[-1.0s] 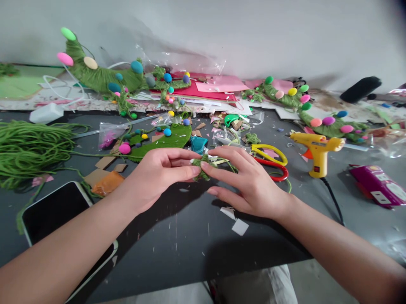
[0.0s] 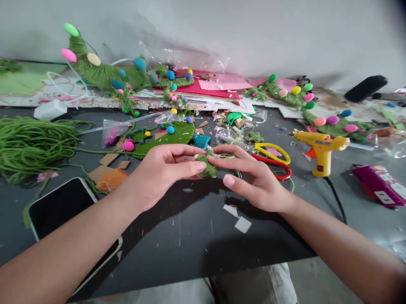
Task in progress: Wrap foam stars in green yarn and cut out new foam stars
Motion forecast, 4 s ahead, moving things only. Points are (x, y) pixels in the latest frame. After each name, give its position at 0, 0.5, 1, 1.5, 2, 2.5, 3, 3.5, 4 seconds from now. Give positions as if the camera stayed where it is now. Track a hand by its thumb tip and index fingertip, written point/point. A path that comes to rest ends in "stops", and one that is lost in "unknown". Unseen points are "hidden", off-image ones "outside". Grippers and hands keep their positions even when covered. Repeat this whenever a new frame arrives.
green yarn-wrapped star: (207, 165) (208, 159) (210, 162) (210, 164) (209, 161) (210, 165) (209, 164) (202, 150) (204, 148)
left hand: (211, 165)/(208, 153) (209, 164)/(206, 151) (211, 167)/(207, 154) (213, 167)/(208, 156) (209, 164)/(203, 152) (212, 167)/(208, 155) (213, 169)/(206, 157) (201, 154)/(197, 142) (200, 153)/(201, 138)
right hand: (223, 183)/(207, 160) (229, 180)/(214, 152) (223, 165)/(226, 165) (219, 171)/(215, 166) (230, 156)/(232, 163) (220, 170)/(218, 170) (222, 165)/(222, 171) (236, 143)/(254, 164) (251, 127)/(260, 152)

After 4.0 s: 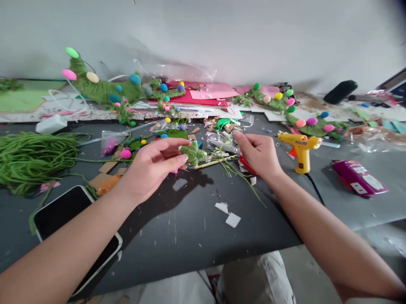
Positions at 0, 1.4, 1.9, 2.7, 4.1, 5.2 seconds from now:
green yarn-wrapped star: (193, 153) (201, 165) (198, 162) (197, 160) hidden (215, 123)
left hand: (189, 157)/(190, 144) (198, 175)/(197, 150) (197, 172)/(193, 154) (195, 168)/(193, 151) (181, 157)/(190, 151) (202, 141)/(202, 130)
right hand: (235, 132)/(245, 154) (209, 168)/(207, 160) (245, 131)/(242, 127) (239, 125)/(237, 117) unknown

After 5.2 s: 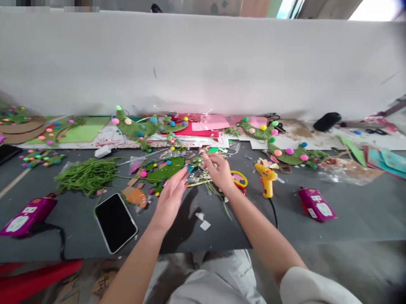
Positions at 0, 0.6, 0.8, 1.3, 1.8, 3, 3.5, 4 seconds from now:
red and yellow scissors: (238, 180) (238, 180) (238, 180) (238, 180) (227, 181) (287, 154) (292, 146) (277, 148)
right hand: (202, 157)/(195, 159) (228, 163)/(220, 149) (221, 162)/(216, 145) (207, 157)/(209, 141) (229, 187)/(232, 178) (291, 157)/(298, 155) (284, 144)/(288, 157) (276, 145)/(272, 158)

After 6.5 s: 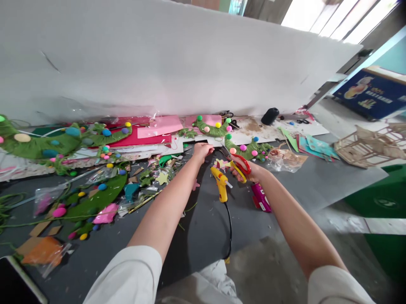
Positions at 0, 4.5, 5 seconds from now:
red and yellow scissors: (236, 165) hidden (231, 155)

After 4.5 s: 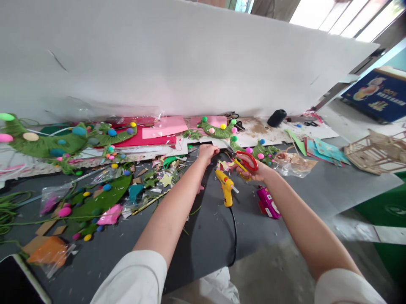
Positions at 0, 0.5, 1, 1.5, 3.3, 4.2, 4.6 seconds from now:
red and yellow scissors: hidden (236, 157) (239, 161) (243, 166) (199, 199) (179, 201) (179, 201)
white foam square: hidden hidden hidden hidden (142, 150) (136, 230) (136, 218)

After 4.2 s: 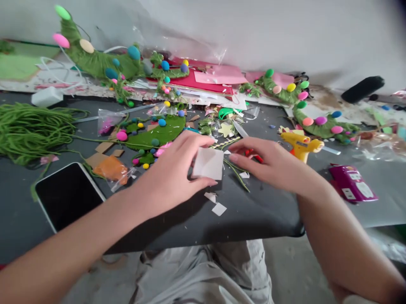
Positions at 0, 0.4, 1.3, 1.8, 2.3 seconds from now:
white foam square: (209, 164) (200, 155) (190, 173) (190, 174) (189, 178)
left hand: (212, 180)/(215, 147) (187, 170)/(192, 135) (180, 183)/(178, 161) (180, 186)/(179, 163) (179, 196)/(177, 166)
right hand: (232, 155)/(230, 153) (204, 151)/(202, 145) (194, 162)/(193, 157) (207, 159)/(216, 170) (195, 193)/(192, 164)

